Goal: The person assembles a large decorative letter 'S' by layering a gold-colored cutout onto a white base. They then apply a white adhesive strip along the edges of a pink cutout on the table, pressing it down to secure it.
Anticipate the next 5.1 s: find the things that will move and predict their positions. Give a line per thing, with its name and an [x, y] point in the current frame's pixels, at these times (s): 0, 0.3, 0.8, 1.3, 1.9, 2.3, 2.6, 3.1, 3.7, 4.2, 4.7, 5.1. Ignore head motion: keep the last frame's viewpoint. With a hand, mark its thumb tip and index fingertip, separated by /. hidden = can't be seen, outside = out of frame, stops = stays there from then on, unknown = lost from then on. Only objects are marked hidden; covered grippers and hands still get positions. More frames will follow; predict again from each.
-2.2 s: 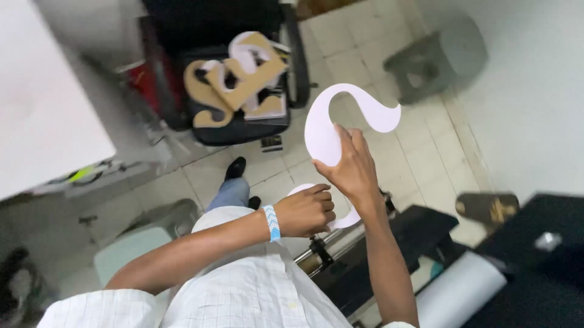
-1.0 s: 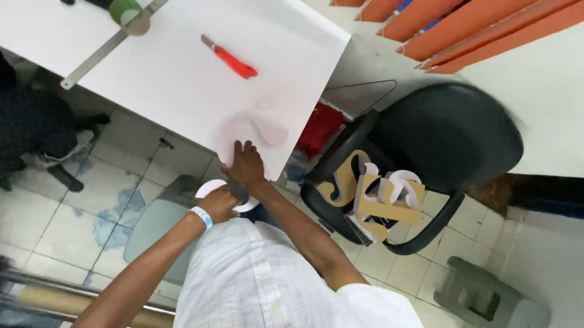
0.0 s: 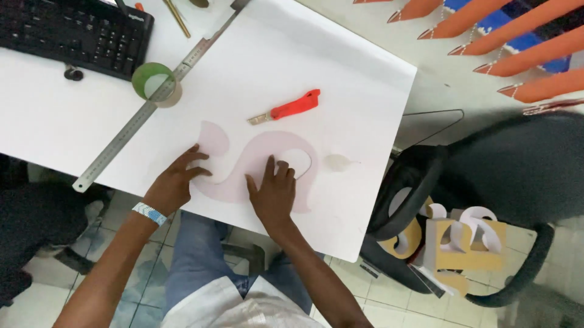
flat pale pink S cutout: [246, 169] [248, 191] [269, 212] [286, 211] [412, 257] stops
thick gold-faced letter S: [407, 235] [407, 235] [407, 235] [407, 235] [407, 235] [407, 235] [407, 235] [407, 235] [423, 237] [427, 240] [436, 250] [452, 265]
thick gold-faced letter E: [465, 255] [465, 255] [465, 255] [465, 255] [465, 255] [465, 255] [465, 255] [462, 255] [462, 245] [465, 246] [477, 268] [458, 295]
flat white S cutout: [470, 228] [470, 228] [470, 228] [470, 228] [470, 228] [470, 228] [470, 228] [470, 228] [470, 228] [470, 228] [470, 228] [459, 233]
left hand: [189, 179]/[207, 175] [224, 172]/[217, 154] [256, 190]/[250, 163] [266, 187]/[259, 157] [265, 184]/[261, 154] [262, 180]/[261, 154] unknown
right hand: [247, 175]/[272, 158] [270, 179]/[278, 166] [301, 196]/[308, 179] [313, 190]/[319, 178] [315, 185]/[321, 174] [313, 183]/[319, 171] [321, 192]/[326, 182] [432, 264]/[433, 260] [430, 259]/[444, 252] [441, 271]/[459, 267] [461, 301]/[480, 305] [432, 323]/outside

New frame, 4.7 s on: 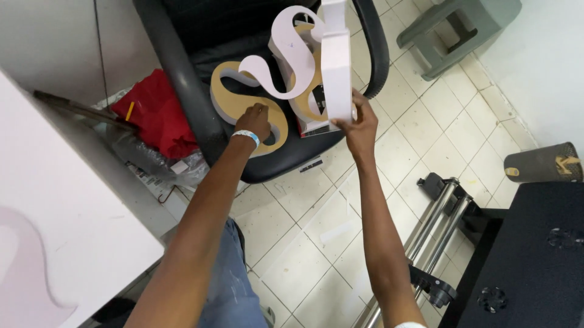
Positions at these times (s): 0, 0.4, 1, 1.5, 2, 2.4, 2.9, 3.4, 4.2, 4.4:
thick gold-faced letter E: [336, 64] [350, 105] [299, 157] [284, 130] [260, 113] [263, 109] stops
flat white S cutout: [294, 55] [290, 55] [276, 49] [280, 42] [265, 67] [253, 64] [257, 70] [249, 71] [230, 73] [230, 73]
thick gold-faced letter S: [308, 80] [308, 80] [308, 80] [308, 80] [308, 80] [313, 70] [330, 75] [341, 72] [187, 293] [165, 309]
left hand: [267, 123]/[266, 107] [271, 107]/[279, 86] [247, 88]/[256, 88] [258, 85]/[261, 85] [263, 116]/[260, 116] [260, 121]/[262, 107] [256, 125]/[261, 109] [246, 133]/[248, 124] [224, 323]/[157, 226] outside/[124, 255]
right hand: [330, 116]/[346, 97] [332, 168]/[350, 152] [310, 207]/[308, 203] [298, 166]/[285, 161] [275, 141]/[270, 131] [304, 125]/[313, 109] [327, 108]/[337, 99] [352, 96]/[355, 89] [200, 274]/[204, 209] [211, 276]/[225, 188]

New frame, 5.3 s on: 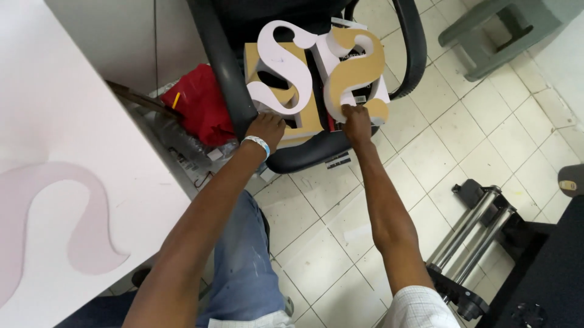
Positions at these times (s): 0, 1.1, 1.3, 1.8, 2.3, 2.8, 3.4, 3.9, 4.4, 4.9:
thick gold-faced letter S: hidden [280, 119] [278, 111] [279, 105] [291, 108] [311, 215] [290, 253] [291, 301] outside outside
thick gold-faced letter E: [294, 98] [290, 84] [289, 77] [290, 59] [300, 38] [286, 90] [280, 95] stops
flat white S cutout: [285, 66] [292, 63] [294, 60] [290, 43] [303, 25] [295, 77] [287, 90] [277, 107] stops
left hand: [275, 137]/[282, 122] [283, 125]/[286, 106] [282, 112]/[284, 94] [300, 144]/[305, 131] [307, 150]/[311, 141] [337, 237]/[333, 225] [324, 287]/[307, 279] outside/[311, 318] outside outside
right hand: [349, 120]/[343, 107] [304, 125]/[298, 99] [299, 116]/[296, 92] [316, 77]/[305, 61] [332, 69]/[323, 49] [310, 114]/[302, 99] [309, 132]/[295, 127] [295, 151]/[294, 132] outside/[154, 270] outside

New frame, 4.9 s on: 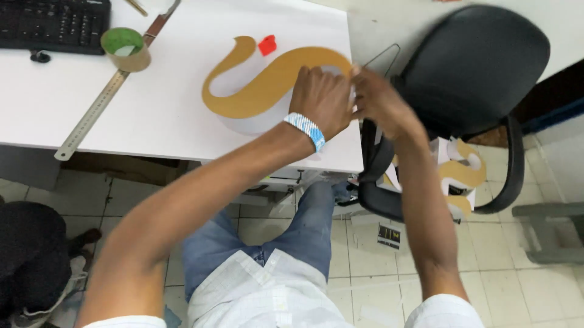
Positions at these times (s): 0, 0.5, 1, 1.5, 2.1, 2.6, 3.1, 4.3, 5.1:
thick gold-faced letter S: [269, 84] [272, 98] [280, 108] [275, 108] [277, 108] [278, 108] [279, 110] [279, 107] [255, 87]
left hand: [347, 99]/[335, 104] [329, 120]/[329, 111] [261, 130]/[263, 120] [250, 137]/[206, 80] [254, 137]/[213, 80] [252, 134]/[215, 79] [250, 136]/[220, 88] [237, 128]/[198, 82] [263, 131]/[267, 79]
right hand: [354, 70]/[339, 81] [330, 96]/[325, 94] [326, 110]/[329, 107] [325, 113]/[326, 107] [325, 110]/[326, 104] [328, 103]/[329, 101] [326, 105]/[327, 103] [332, 107]/[332, 106] [311, 81]/[321, 76]

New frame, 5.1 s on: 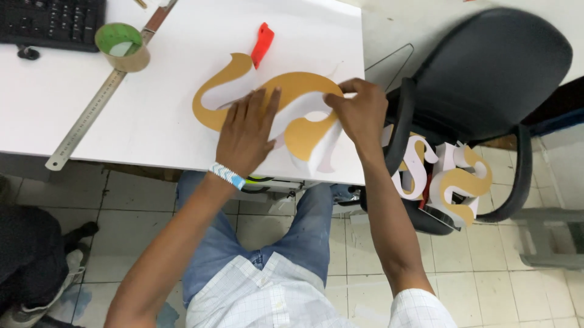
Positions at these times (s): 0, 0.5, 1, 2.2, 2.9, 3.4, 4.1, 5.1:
flat pale pink S cutout: [327, 150] [327, 150] [288, 159] [288, 149] [296, 143] [289, 146] [267, 114] [267, 114]
thick gold-faced letter S: [263, 100] [241, 76] [240, 66] [233, 79] [262, 127] [268, 131] [265, 137] [269, 139]
left hand: [269, 144]/[277, 93] [247, 115]/[249, 66] [238, 109]/[245, 63] [237, 120]/[241, 77] [272, 151]/[287, 132] [280, 154]/[295, 139] [285, 160]/[293, 141] [236, 172]/[194, 104]
right hand: [324, 98]/[334, 91] [318, 155]/[320, 125] [330, 180]/[325, 167] [306, 202]/[283, 189] [323, 152]/[313, 148] [342, 125]/[323, 119] [275, 78]/[264, 71] [328, 143]/[327, 119]

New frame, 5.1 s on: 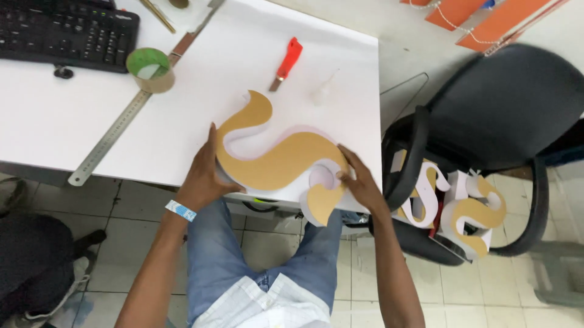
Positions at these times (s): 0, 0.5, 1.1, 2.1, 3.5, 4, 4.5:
thick gold-faced letter S: [281, 162] [286, 155] stops
left hand: [247, 193]/[211, 126] [253, 189]/[215, 126] [254, 182]/[217, 125] [247, 182]/[221, 125] [248, 183]/[219, 124] [248, 182]/[214, 123] [247, 178]/[214, 123]
right hand: [340, 167]/[340, 144] [341, 152]/[341, 133] [339, 141]/[340, 124] [337, 144]/[344, 134] [344, 153]/[343, 135] stops

